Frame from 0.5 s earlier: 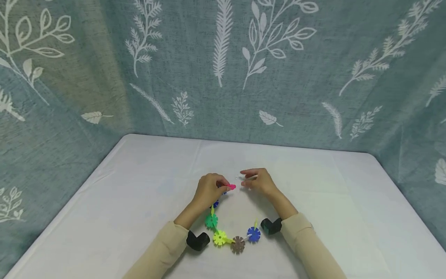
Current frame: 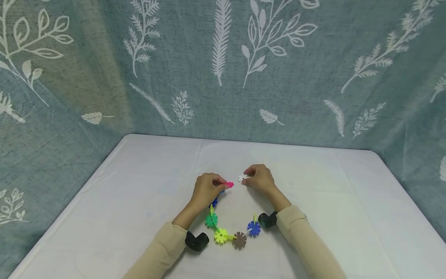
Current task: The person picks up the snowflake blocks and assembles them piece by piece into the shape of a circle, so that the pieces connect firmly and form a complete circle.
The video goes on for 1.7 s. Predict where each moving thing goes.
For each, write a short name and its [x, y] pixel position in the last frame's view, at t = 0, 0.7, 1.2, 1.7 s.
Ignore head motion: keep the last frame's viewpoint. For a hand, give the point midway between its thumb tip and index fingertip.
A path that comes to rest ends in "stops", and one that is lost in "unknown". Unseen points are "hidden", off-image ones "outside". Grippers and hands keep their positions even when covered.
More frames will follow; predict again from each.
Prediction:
chain of colorful snowflake blocks: [222, 236] [234, 240] [240, 242] [245, 243]
white snowflake block: [242, 179] [244, 186] [242, 189] [243, 192]
left hand: [219, 184] [225, 186] [225, 189] [230, 192]
right hand: [234, 177] [238, 181] [235, 184] [254, 210]

